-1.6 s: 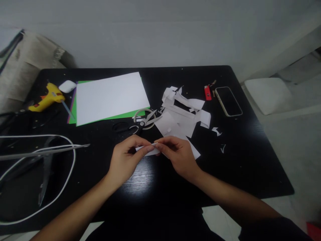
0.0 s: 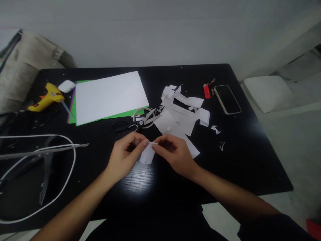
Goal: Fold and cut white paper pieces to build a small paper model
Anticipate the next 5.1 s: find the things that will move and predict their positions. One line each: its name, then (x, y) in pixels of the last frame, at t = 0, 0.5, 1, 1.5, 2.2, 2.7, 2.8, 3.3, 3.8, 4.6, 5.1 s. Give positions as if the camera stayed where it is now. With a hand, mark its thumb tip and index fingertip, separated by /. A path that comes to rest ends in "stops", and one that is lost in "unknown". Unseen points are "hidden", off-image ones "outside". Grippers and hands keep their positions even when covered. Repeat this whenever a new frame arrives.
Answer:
small folded white paper piece: (148, 153) (150, 154) (149, 154) (148, 155) (147, 155) (148, 149) (148, 146) (146, 147) (146, 144) stops
left hand: (148, 141)/(147, 145) (147, 141)/(146, 147) (148, 142)/(148, 150) (149, 142)/(149, 147) (149, 142)/(148, 148) (150, 140)/(149, 149) (149, 140)/(148, 146) (151, 142)/(148, 145) (151, 143)/(148, 142) (144, 142)/(148, 144) (149, 142)/(145, 137)
right hand: (151, 146)/(153, 146) (150, 146)/(152, 149) (150, 145)/(152, 149) (150, 146)/(151, 149) (154, 141)/(151, 147) (153, 144)/(153, 143) (153, 144)/(152, 144) (151, 148)/(156, 147) (153, 147)/(159, 141) (153, 147)/(155, 140) (153, 152)/(152, 133)

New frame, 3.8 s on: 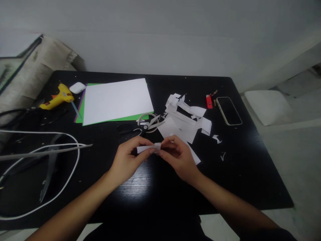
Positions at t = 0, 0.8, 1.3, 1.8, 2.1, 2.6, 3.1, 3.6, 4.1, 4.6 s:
small folded white paper piece: (149, 149) (149, 148) (151, 147) (148, 143) (148, 144) (149, 144) (152, 144) (153, 145) (158, 140) (157, 142)
left hand: (154, 148)/(152, 147) (148, 147)/(152, 148) (153, 147)/(149, 141) (147, 141)/(142, 136) (148, 142)/(143, 136) (149, 143)/(144, 135) (152, 144)/(148, 130) (152, 146)/(151, 146) (152, 148)/(153, 144) (154, 147)/(152, 143)
right hand: (157, 152)/(163, 147) (157, 152)/(158, 145) (157, 156)/(156, 138) (158, 152)/(158, 139) (157, 154)/(158, 144) (156, 153)/(156, 147) (156, 149)/(156, 151) (156, 150)/(156, 144) (157, 150)/(156, 145) (156, 151)/(159, 148)

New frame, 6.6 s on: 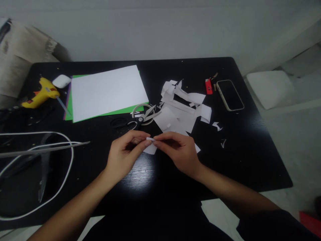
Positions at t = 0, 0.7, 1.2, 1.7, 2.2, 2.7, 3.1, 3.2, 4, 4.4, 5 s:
left hand: (149, 141)/(149, 136) (150, 143)/(150, 140) (151, 143)/(150, 142) stops

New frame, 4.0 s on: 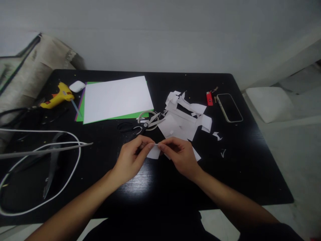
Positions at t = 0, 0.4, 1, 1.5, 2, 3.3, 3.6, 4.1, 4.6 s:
small folded white paper piece: (154, 151) (154, 152) (154, 153) (153, 154) (153, 154) (157, 144) stops
left hand: (152, 144)/(154, 146) (152, 145)/(154, 147) (151, 145)/(153, 147) (152, 145)/(152, 149) (153, 144)/(152, 149) (151, 144)/(153, 143) (151, 143)/(152, 139) (153, 145)/(154, 140) (152, 144)/(153, 146)
right hand: (158, 145)/(158, 147) (158, 146)/(158, 148) (157, 146)/(157, 149) (156, 147)/(157, 149) (156, 147)/(157, 150) (156, 150)/(155, 142) (155, 151)/(157, 138) (156, 148)/(156, 142) (157, 146)/(156, 144)

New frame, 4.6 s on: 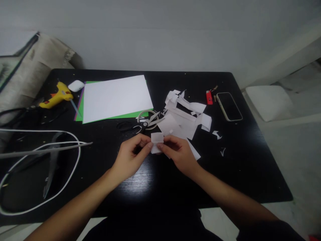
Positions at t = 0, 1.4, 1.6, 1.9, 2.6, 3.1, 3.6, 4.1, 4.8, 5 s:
small folded white paper piece: (157, 143) (156, 148) (156, 148) (154, 149) (153, 149) (160, 141) (164, 138) (169, 130) (177, 129) (181, 125)
black-handled scissors: (141, 125) (141, 125) (141, 125) (141, 125) (141, 125) (141, 125) (142, 127) (144, 122) (147, 129) (150, 132)
left hand: (152, 143)/(153, 146) (155, 145)/(155, 154) (155, 146)/(153, 154) (159, 150)/(156, 151) (158, 151)/(151, 148) (133, 133)/(133, 126) (137, 137)/(131, 129) (143, 136)/(135, 133) (148, 143)/(137, 137) (144, 146)/(139, 138)
right hand: (156, 145)/(155, 143) (157, 145)/(158, 143) (157, 145)/(158, 144) (157, 146)/(158, 145) (156, 148)/(156, 147) (161, 138)/(163, 137) (163, 139)/(167, 135) (169, 137)/(172, 130) (175, 129)/(180, 124) (181, 124)/(183, 122)

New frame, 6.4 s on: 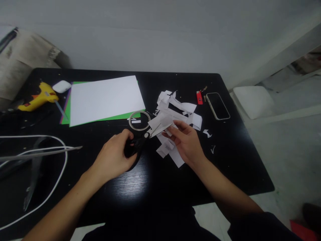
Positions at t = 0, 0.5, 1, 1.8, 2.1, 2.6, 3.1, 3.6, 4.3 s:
small folded white paper piece: (161, 123) (160, 126) (160, 125) (160, 126) (160, 125) (160, 125) (160, 126) (163, 144) (160, 152)
black-handled scissors: (144, 138) (146, 141) (147, 141) (146, 141) (146, 140) (146, 140) (146, 140) (141, 146) (140, 149)
left hand: (136, 150)/(133, 142) (137, 151)/(135, 145) (136, 152)/(135, 145) (137, 152)/(134, 148) (138, 152)/(133, 149) (137, 151)/(133, 149) (137, 151)/(133, 148) (129, 146)/(132, 142) (129, 146)/(129, 143)
right hand: (168, 126)/(171, 123) (166, 129)/(170, 124) (166, 129)/(171, 124) (166, 129)/(171, 124) (166, 130)/(171, 125) (165, 130)/(171, 125) (166, 130)/(171, 126) (167, 146)/(174, 141) (168, 151)/(171, 145)

